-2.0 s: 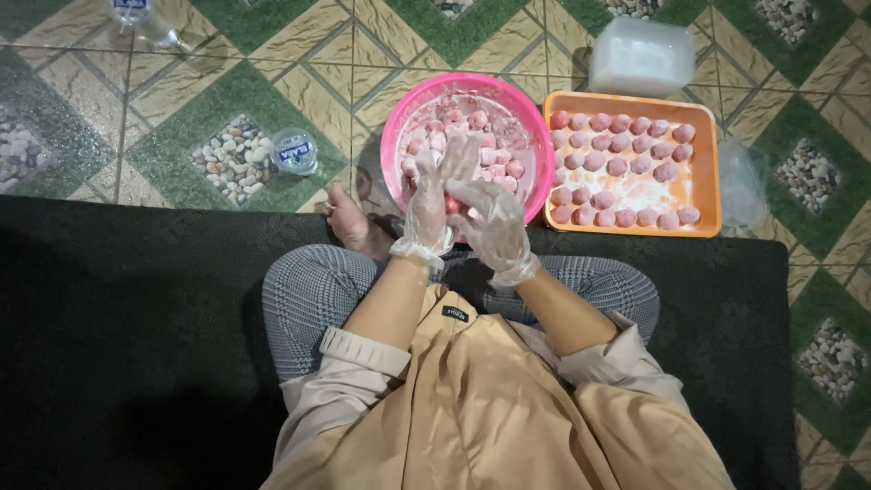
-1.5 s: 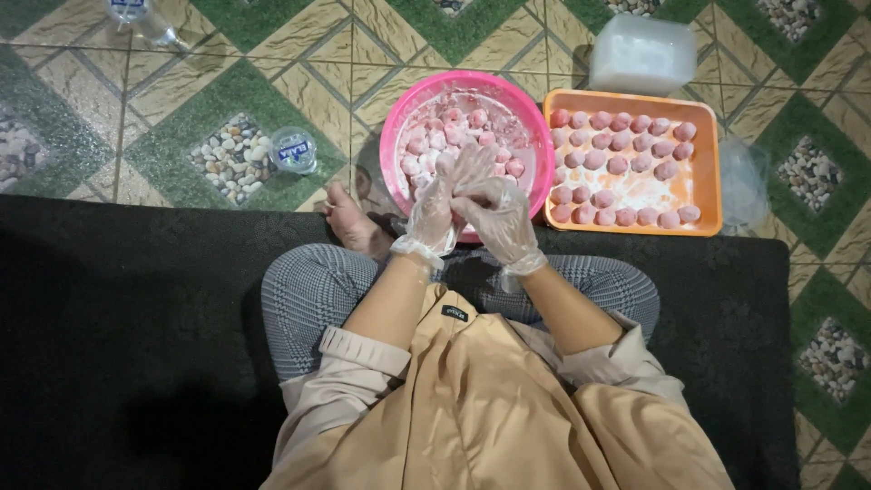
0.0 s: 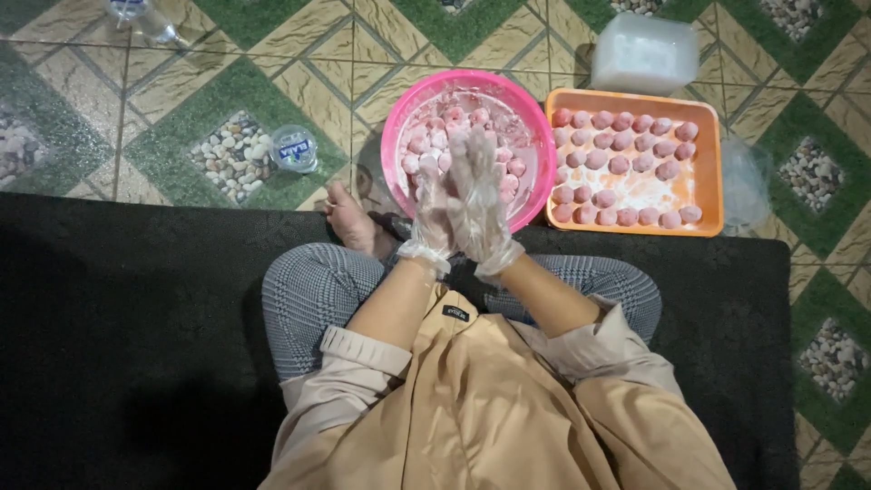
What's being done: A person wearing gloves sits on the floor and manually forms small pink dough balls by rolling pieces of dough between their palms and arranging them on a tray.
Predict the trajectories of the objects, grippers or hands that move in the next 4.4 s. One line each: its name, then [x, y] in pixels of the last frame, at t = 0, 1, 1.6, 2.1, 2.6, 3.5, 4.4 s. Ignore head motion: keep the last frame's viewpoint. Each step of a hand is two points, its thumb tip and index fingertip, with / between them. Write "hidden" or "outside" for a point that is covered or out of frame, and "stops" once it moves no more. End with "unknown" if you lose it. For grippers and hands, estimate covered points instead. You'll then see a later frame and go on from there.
left hand: [455, 190]/[462, 152] [430, 213]/[429, 148] [446, 192]/[463, 165] [417, 166]/[452, 142] [457, 183]/[476, 159] [450, 183]/[471, 147] [469, 196]/[483, 149]
right hand: [439, 189]/[451, 135] [440, 197]/[447, 130] [427, 216]/[431, 149] [436, 217]/[443, 150] [460, 175]/[479, 109] [471, 190]/[490, 125] [484, 164]/[514, 120]

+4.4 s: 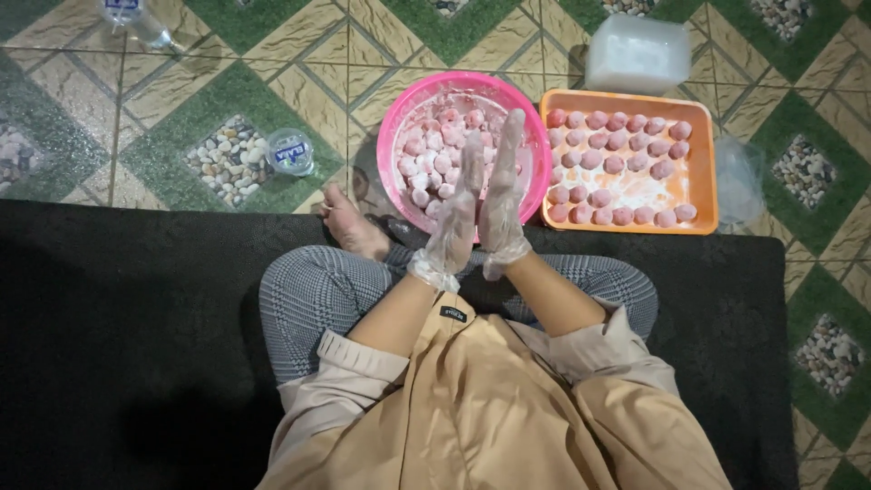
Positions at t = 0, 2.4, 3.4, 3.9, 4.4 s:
smooth pink dough ball: [479, 215] [475, 219] [458, 223] [450, 225] [572, 155]
left hand: [466, 196]/[480, 149] [458, 196]/[465, 150] [462, 179]/[454, 133] [431, 168]/[413, 126] [432, 164]/[408, 131]
right hand: [482, 164]/[511, 120] [455, 188]/[506, 140] [446, 203]/[469, 154] [438, 236]/[437, 201] [560, 159]/[561, 143]

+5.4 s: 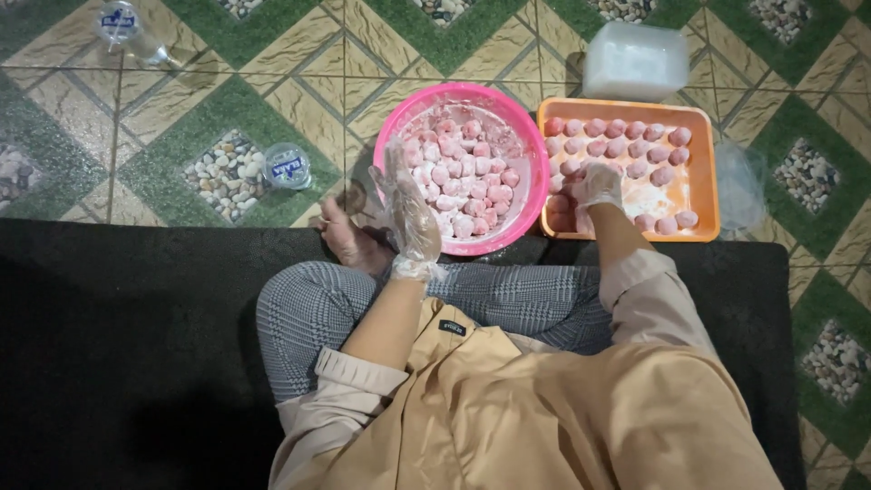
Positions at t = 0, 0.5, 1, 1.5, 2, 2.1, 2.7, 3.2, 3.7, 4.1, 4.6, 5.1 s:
left hand: [403, 182]/[397, 143] [408, 176]/[390, 149] [408, 181]/[396, 145] [405, 180]/[396, 149] [406, 182]/[396, 148] [407, 182]/[397, 147] [405, 181]/[397, 146] [403, 184]/[394, 147] [372, 186]/[388, 158] [369, 192]/[376, 163] [413, 194]/[384, 166] [458, 194]/[452, 179]
right hand: [565, 190]/[574, 186] [569, 184]/[576, 179] [616, 174]/[625, 175] [588, 182]/[588, 182] [580, 187]/[578, 175] [580, 187]/[577, 179] [578, 185]/[580, 186] [574, 184]/[588, 180] [474, 185]/[468, 165] [452, 199]/[446, 186] [434, 220]/[441, 199] [470, 170]/[472, 153]

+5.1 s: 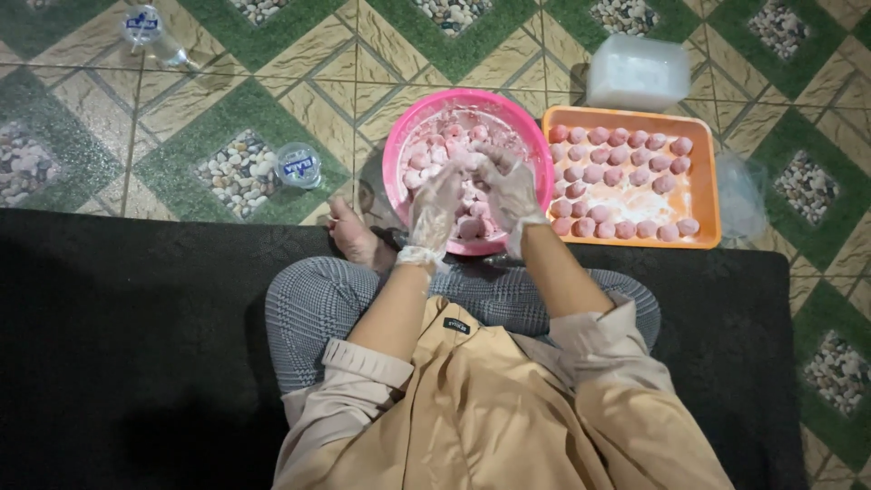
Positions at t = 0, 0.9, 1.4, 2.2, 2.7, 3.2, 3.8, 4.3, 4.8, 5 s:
floury pink dough piece: [471, 162] [469, 176] [471, 179] [451, 188] [445, 186] [456, 174] [471, 186] [467, 182] [472, 188] [472, 188]
left hand: [462, 185]/[456, 172] [470, 179]/[470, 174] [481, 190]/[466, 174] [433, 179]/[443, 184] [441, 177]/[444, 196] [461, 184]/[456, 182] [462, 192]/[460, 194] [452, 189]/[455, 200] [464, 192]/[462, 201] [470, 194]/[467, 195]
right hand: [475, 161]/[476, 146] [462, 178]/[465, 166] [475, 173]/[472, 173] [456, 186]/[458, 189] [454, 188]/[450, 195] [460, 175]/[463, 176] [496, 167]/[491, 167] [459, 185]/[464, 177] [472, 180]/[473, 182] [479, 179]/[477, 181]

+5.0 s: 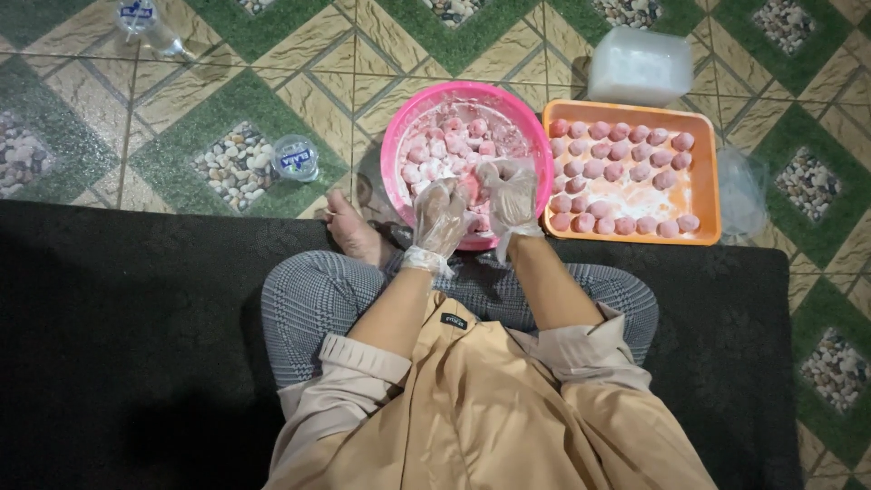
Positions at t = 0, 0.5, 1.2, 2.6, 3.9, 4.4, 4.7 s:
floury pink dough piece: [471, 184] [480, 182] [462, 184] [453, 182] [477, 179] [469, 169] [462, 171]
left hand: [469, 190]/[466, 191] [468, 190]/[469, 199] [469, 187]/[457, 180] [434, 166]/[445, 189] [486, 196]/[476, 191] [455, 182]/[446, 168] [446, 177]/[442, 161]
right hand: [478, 174]/[476, 177] [492, 155]/[493, 164] [467, 174]/[468, 181] [462, 170]/[464, 168] [496, 153]/[494, 164] [455, 183]/[470, 157] [448, 194]/[465, 155]

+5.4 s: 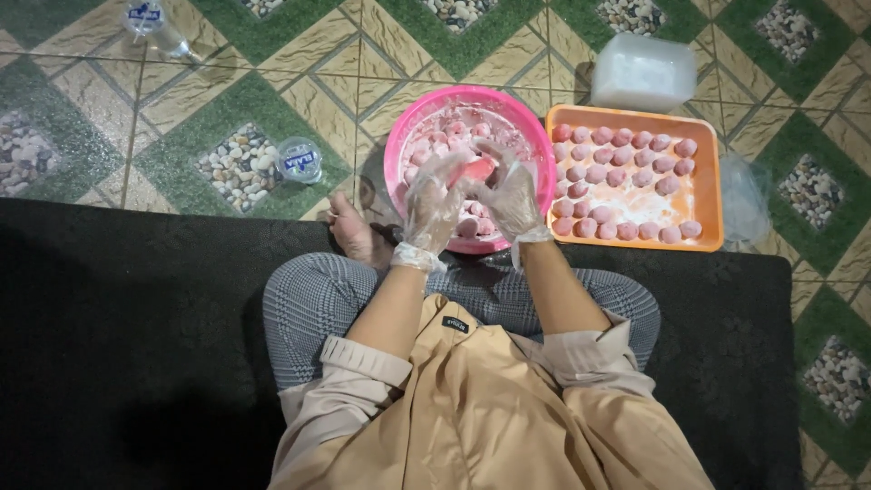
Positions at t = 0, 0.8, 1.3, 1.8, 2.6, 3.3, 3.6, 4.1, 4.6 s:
floury pink dough piece: [476, 169] [473, 178] [474, 182] [469, 175] [467, 181] [481, 182] [487, 180] [469, 172] [461, 177]
left hand: [468, 173]/[459, 159] [455, 186]/[457, 177] [465, 188]/[462, 181] [465, 183]/[458, 177] [464, 178]/[450, 145] [479, 193]/[477, 160] [484, 194]/[476, 161] [458, 181]/[460, 177] [467, 181]/[461, 170]
right hand: [466, 188]/[484, 141] [461, 188]/[470, 166] [482, 174]/[486, 162] [465, 186]/[472, 175] [460, 177]/[463, 165] [489, 170]/[486, 174] [499, 164]/[496, 173] [455, 182]/[466, 161] [466, 187]/[479, 147]

